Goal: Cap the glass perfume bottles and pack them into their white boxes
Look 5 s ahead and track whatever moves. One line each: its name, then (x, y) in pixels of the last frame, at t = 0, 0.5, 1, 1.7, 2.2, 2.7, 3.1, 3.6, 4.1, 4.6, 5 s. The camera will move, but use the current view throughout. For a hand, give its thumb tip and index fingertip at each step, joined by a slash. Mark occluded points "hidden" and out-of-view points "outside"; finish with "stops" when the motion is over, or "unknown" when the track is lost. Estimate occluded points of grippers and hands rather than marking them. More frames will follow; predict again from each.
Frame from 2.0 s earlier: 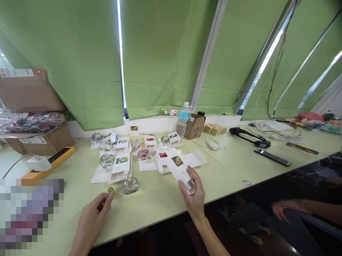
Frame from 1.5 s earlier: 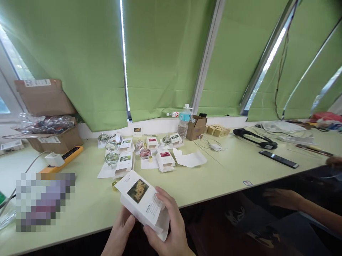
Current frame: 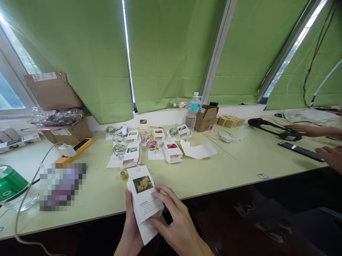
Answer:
white perfume box with yellow flower picture: (145, 200) (143, 200) (143, 208) (160, 209) (166, 209) (166, 208) (162, 205) (164, 195) (166, 187) stops
left hand: (132, 190)/(152, 187) (130, 189)/(150, 184) (130, 192)/(153, 191) (159, 198)/(155, 186) (161, 196)/(150, 181) (151, 186)/(159, 182) (157, 190)/(155, 180) (158, 187)/(150, 179) (160, 182)/(158, 174) (162, 178)/(162, 172) (160, 179)/(156, 171)
right hand: (154, 217)/(153, 195) (159, 216)/(153, 199) (160, 220)/(153, 203) (166, 213)/(161, 196) (177, 208)/(170, 183) (185, 227)/(172, 191) (181, 228)/(172, 183) (183, 206)/(176, 175) (175, 188)/(172, 171) (176, 181)/(175, 168) (176, 177)/(174, 165)

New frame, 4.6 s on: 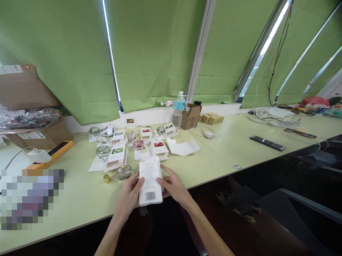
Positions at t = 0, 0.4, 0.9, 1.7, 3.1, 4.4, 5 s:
white perfume box with yellow flower picture: (150, 182) (150, 183) (150, 185) (151, 179) (152, 189) (154, 198) (154, 202)
left hand: (145, 178)/(146, 171) (144, 178)/(141, 170) (141, 177)/(143, 171) (145, 185)/(143, 173) (146, 186)/(140, 167) (148, 193)/(144, 179) (148, 194)/(143, 173)
right hand: (159, 179)/(160, 166) (160, 175)/(159, 163) (161, 189)/(154, 171) (159, 184)/(157, 171) (161, 180)/(158, 166) (165, 177)/(163, 169) (161, 180)/(156, 178)

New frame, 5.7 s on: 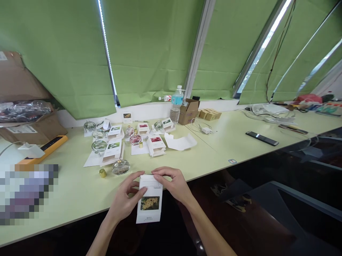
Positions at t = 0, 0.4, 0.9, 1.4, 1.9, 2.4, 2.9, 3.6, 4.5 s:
white perfume box with yellow flower picture: (150, 198) (149, 197) (149, 197) (148, 197) (148, 192) (149, 171) (150, 168) (143, 161) (142, 161)
left hand: (144, 188)/(144, 174) (143, 185)/(141, 171) (142, 184)/(141, 172) (140, 179)/(140, 170) (135, 175)/(139, 169) (144, 182)/(143, 172) (141, 178)/(140, 170) (139, 178)/(139, 174) (138, 179)/(140, 177)
right hand: (156, 176)/(153, 176) (155, 180)/(151, 172) (154, 180)/(150, 172) (161, 178)/(153, 165) (156, 186)/(150, 173) (156, 181)/(153, 172) (156, 176)/(154, 166) (150, 170)/(150, 162) (170, 156)/(167, 150)

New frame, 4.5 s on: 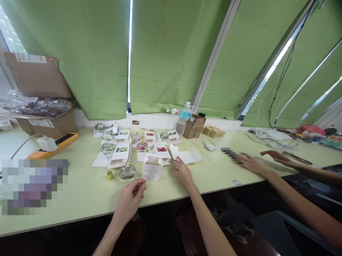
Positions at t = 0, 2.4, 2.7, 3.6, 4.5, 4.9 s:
plain white cardboard insert: (186, 156) (141, 208) (142, 209) (151, 215) (142, 205) (143, 202)
left hand: (145, 186)/(146, 184) (117, 196)/(138, 184) (114, 197)/(134, 182) unknown

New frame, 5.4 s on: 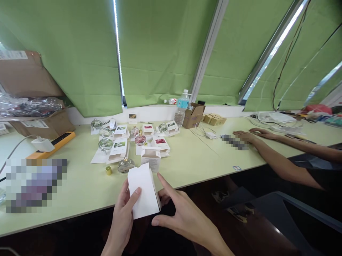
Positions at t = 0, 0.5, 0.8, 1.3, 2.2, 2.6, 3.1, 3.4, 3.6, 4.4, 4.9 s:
white perfume box with yellow flower picture: (151, 159) (151, 159) (151, 159) (151, 159) (153, 170) (153, 170) (162, 198) (160, 206) (158, 206) (153, 203) (154, 205)
plain white cardboard insert: (144, 191) (150, 199) (153, 197) (175, 180) (173, 171) (173, 171) (179, 165) (172, 171) (170, 170) (170, 176) (167, 175)
left hand: (140, 187)/(133, 176) (151, 192)/(146, 180) (134, 184)/(140, 174) (152, 168)/(152, 155) (155, 178)/(155, 161) (152, 177)/(155, 167) (158, 191)/(155, 172) (158, 194)/(158, 180) (155, 193)/(152, 174) (150, 192)/(147, 176) (150, 194)/(146, 180)
right hand: (154, 220)/(158, 175) (157, 204)/(154, 199) (160, 202)/(158, 196) (182, 184)/(177, 177) (178, 177)/(176, 174) (179, 176)/(176, 173) (183, 175)/(182, 170) (176, 181)/(177, 176) (176, 179)/(176, 175) (177, 180)/(173, 176) (177, 179)/(174, 168)

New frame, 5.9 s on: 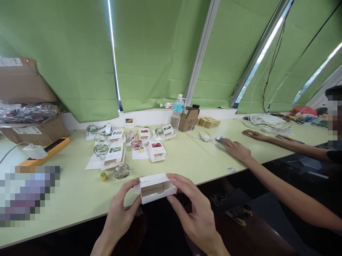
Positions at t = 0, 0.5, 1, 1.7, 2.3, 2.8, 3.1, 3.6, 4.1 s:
white perfume box with yellow flower picture: (152, 190) (152, 191) (149, 187) (148, 176) (148, 173) (154, 169) (158, 166) (161, 164) (163, 164)
plain white cardboard insert: (158, 190) (156, 194) (151, 188) hidden hidden hidden hidden hidden hidden
gold perfume cap: (104, 176) (104, 176) (104, 176) (104, 176) (104, 176) (104, 176) (101, 177) (98, 179) (85, 179)
left hand: (137, 194)/(137, 182) (137, 195)/(137, 182) (137, 193)/(136, 181) (141, 185)/(135, 172) (147, 191)/(143, 175) (147, 192)/(150, 181) (108, 178)/(107, 174) (106, 176)/(106, 171) (90, 179)/(90, 174)
right hand: (172, 199)/(169, 182) (178, 195)/(168, 191) (169, 193)/(158, 186) (165, 190)/(160, 175) (152, 196)/(152, 174) (160, 181)/(162, 170) (165, 177)/(167, 165) (167, 174)/(169, 162) (168, 172)/(170, 162)

